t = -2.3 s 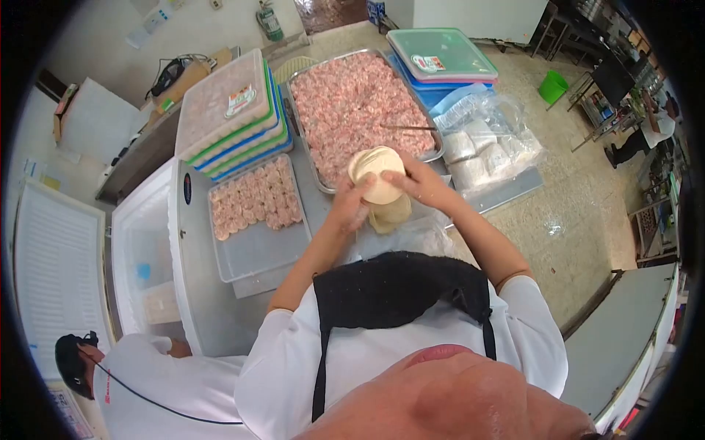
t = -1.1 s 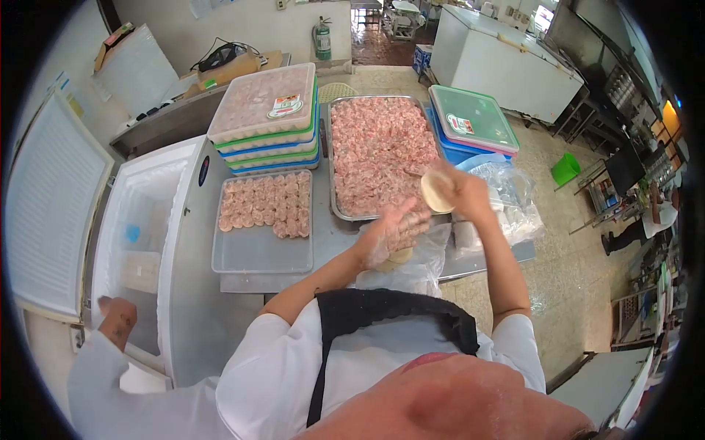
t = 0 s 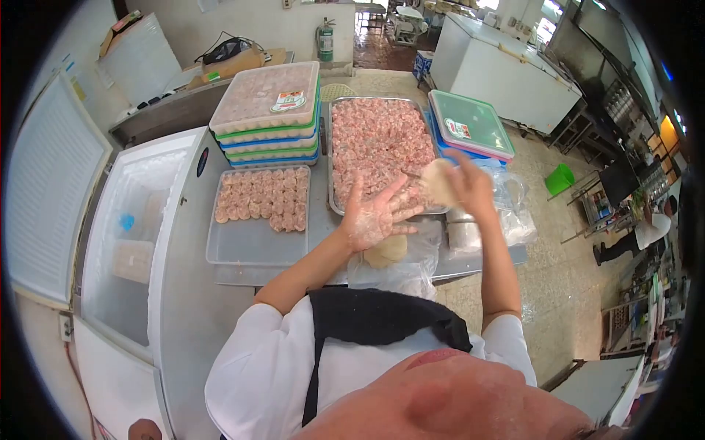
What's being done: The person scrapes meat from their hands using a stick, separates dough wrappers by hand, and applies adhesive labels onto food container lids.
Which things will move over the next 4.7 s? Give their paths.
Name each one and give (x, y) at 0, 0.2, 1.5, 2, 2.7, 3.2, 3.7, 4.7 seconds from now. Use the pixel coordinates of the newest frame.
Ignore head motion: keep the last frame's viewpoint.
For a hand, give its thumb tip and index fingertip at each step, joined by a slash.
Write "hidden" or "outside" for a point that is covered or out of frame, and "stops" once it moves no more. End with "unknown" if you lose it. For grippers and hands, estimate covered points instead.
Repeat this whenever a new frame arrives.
stack of round dough wrappers: (441, 183) (550, 198) (400, 199) (368, 208) (350, 194) (379, 200) (385, 205) (380, 194)
left hand: (357, 171)/(406, 175) (346, 166)/(392, 168) (392, 191)/(409, 188) (371, 204)/(369, 192) (347, 187)/(351, 180) (364, 173)/(403, 180) (358, 175)/(396, 183) (386, 161)/(406, 174)
right hand: (451, 170)/(454, 156) (525, 152)/(522, 131) (408, 203)/(415, 184) (429, 205)/(430, 193) (396, 233)/(398, 222) (383, 211)/(380, 201) (389, 205)/(385, 185) (373, 218)/(357, 202)

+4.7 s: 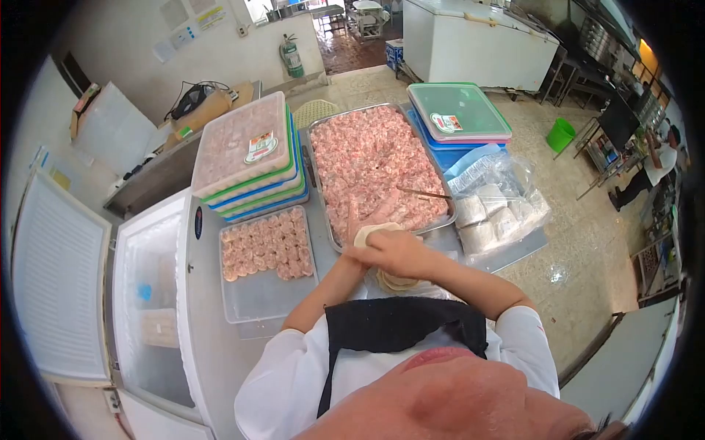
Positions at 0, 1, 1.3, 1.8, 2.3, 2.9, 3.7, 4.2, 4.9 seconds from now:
stack of round dough wrappers: (376, 234) (411, 244) (395, 267) (394, 270) (430, 253) (442, 257) (446, 256) (399, 266) (405, 276)
stack of round dough wrappers: hidden hidden hidden hidden hidden hidden (361, 266) (348, 274) (399, 235)
left hand: (373, 199)/(400, 200) (332, 228)/(369, 225) (367, 259)/(381, 262) (369, 265)/(380, 262) (400, 273)/(401, 264) (382, 290)/(380, 261) (354, 270)/(350, 262) (328, 278)/(342, 268) (382, 237)/(385, 218)
right hand: (374, 262)/(353, 251) (417, 234)/(409, 220) (401, 254)/(396, 246) (400, 292)/(395, 262) (435, 254)/(432, 240) (440, 259)/(442, 244) (446, 258)/(446, 241) (408, 265)/(413, 242) (408, 234)/(406, 215)

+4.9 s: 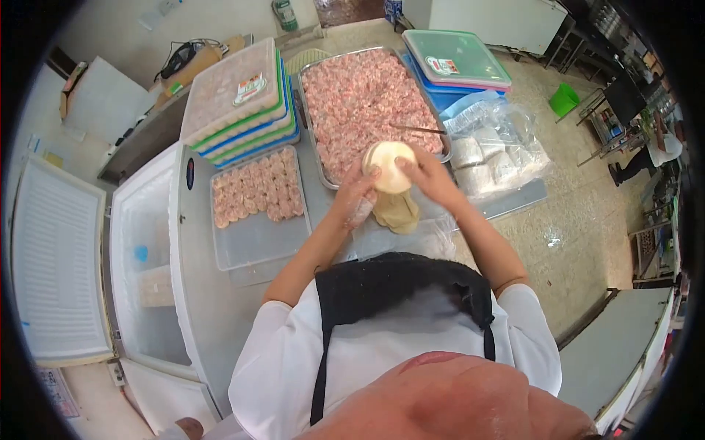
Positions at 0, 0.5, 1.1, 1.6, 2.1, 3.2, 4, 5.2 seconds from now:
stack of round dough wrappers: (390, 166) (381, 151) (359, 174) (365, 166) (379, 182) (388, 166) (393, 203) (395, 216)
left hand: (372, 167)/(376, 149) (329, 143)/(388, 134) (323, 140)/(368, 131) (323, 146)/(368, 142) (364, 179)/(378, 166) (334, 152)/(392, 144) (313, 171)/(348, 159) (392, 194)/(387, 169)
right hand: (399, 164)/(398, 146) (380, 151)/(372, 138) (362, 170)/(355, 148) (370, 181)/(372, 145) (407, 164)/(402, 149) (391, 163)/(379, 147) (399, 190)/(393, 180) (427, 178)/(422, 173)

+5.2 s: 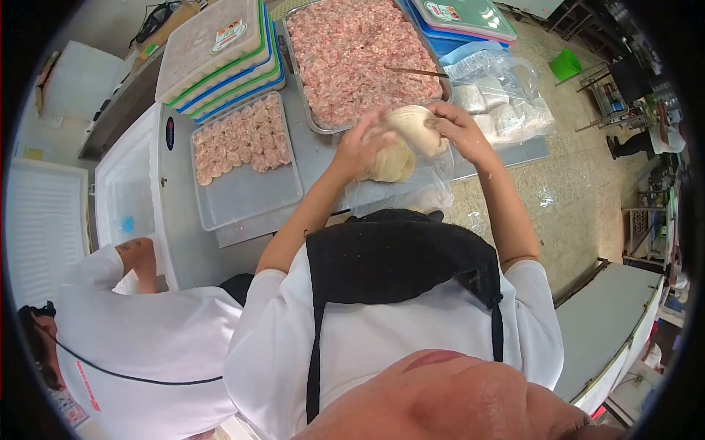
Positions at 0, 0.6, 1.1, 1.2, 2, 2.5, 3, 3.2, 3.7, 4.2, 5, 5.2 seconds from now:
stack of round dough wrappers: (416, 129) (410, 124) (398, 157) (385, 157) (399, 151) (409, 138) (404, 144) (388, 151) (391, 150) (390, 153) (382, 161) (382, 161)
left hand: (389, 138)/(383, 112) (350, 90)/(407, 93) (329, 146)/(345, 113) (362, 162)/(358, 123) (405, 168)/(402, 129) (399, 136)/(399, 129) (348, 168)/(345, 156) (341, 163)/(337, 155) (396, 166)/(396, 154) (398, 165)/(402, 153) (445, 85)/(452, 76) (473, 87)/(478, 76)
right hand: (428, 122)/(422, 117) (409, 110)/(400, 99) (392, 130)/(393, 114) (380, 137)/(379, 125) (435, 141)/(439, 134) (426, 132)/(422, 138) (414, 131)/(420, 132) (414, 136)/(420, 129) (413, 172)/(416, 159) (434, 160)/(428, 145) (519, 67)/(523, 66) (498, 49)/(498, 42)

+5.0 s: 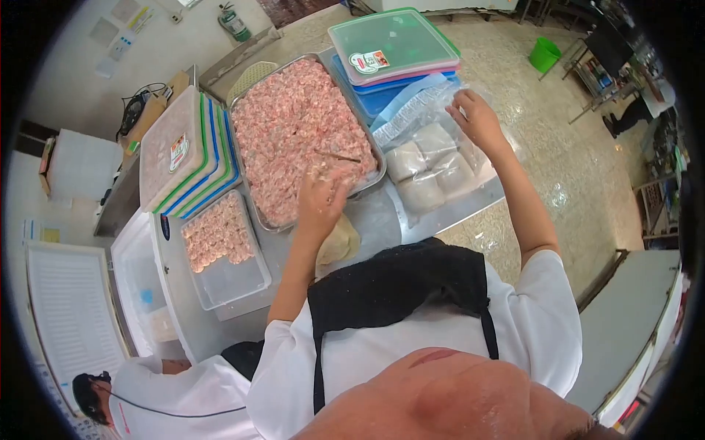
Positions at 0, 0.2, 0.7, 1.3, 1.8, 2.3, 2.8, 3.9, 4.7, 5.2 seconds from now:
long blue-backed strip of labels: (414, 104) (400, 107) (404, 80) (363, 89) (316, 144) (410, 127) (390, 113) (403, 85) (273, 178) (197, 331)
small white adhesive label: hidden hidden hidden hidden hidden hidden hidden hidden (225, 160) (179, 162)
left hand: (344, 183)/(349, 171) (376, 173)/(380, 159) (352, 101)/(353, 91) (361, 84)/(365, 68) (281, 167)/(288, 151) (182, 216)/(193, 204) (350, 125)/(354, 107) (395, 76)/(393, 70) (226, 187)/(226, 165) (161, 322)/(160, 311)
right hand: (451, 109)/(457, 105) (432, 88)/(430, 80) (423, 73)/(415, 62) (389, 112)/(374, 103) (322, 168)/(317, 154) (428, 133)/(431, 126) (381, 121)/(384, 114) (410, 69)/(407, 54) (228, 165)/(223, 155) (178, 157)/(182, 152)

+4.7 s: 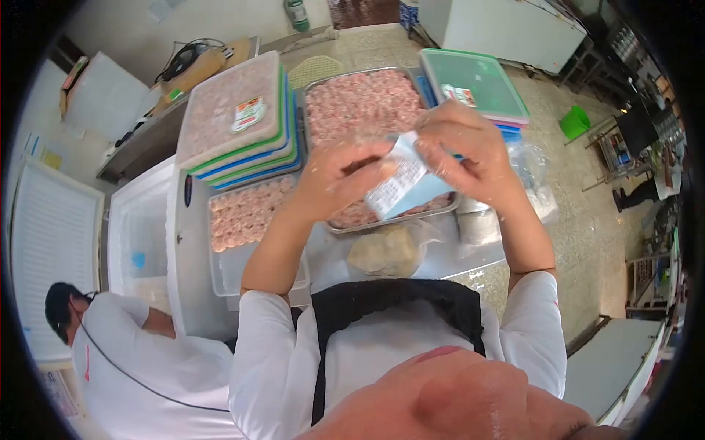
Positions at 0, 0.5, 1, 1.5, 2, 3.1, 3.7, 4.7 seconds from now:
long blue-backed strip of labels: (404, 181) (206, 319) (197, 282) (209, 266) (335, 214) (432, 198) (277, 231) (193, 246)
small white adhesive label: (408, 148) (267, 123) (238, 128) (218, 132) stops
small white adhesive label: hidden hidden hidden hidden hidden (430, 161) (276, 201) (284, 118)
left hand: (388, 176)/(390, 152) (186, 305)/(187, 291) (194, 279)/(190, 265) (203, 257)/(203, 246) (343, 207)/(343, 192) (435, 184)/(423, 182) (276, 212)/(268, 214) (123, 198)/(132, 187)
right hand: (424, 157)/(424, 144) (273, 117)/(277, 115) (218, 131)/(217, 130) (226, 151)/(226, 148) (364, 175)/(357, 167) (449, 171)/(449, 159) (286, 201)/(284, 192) (289, 116)/(284, 119)

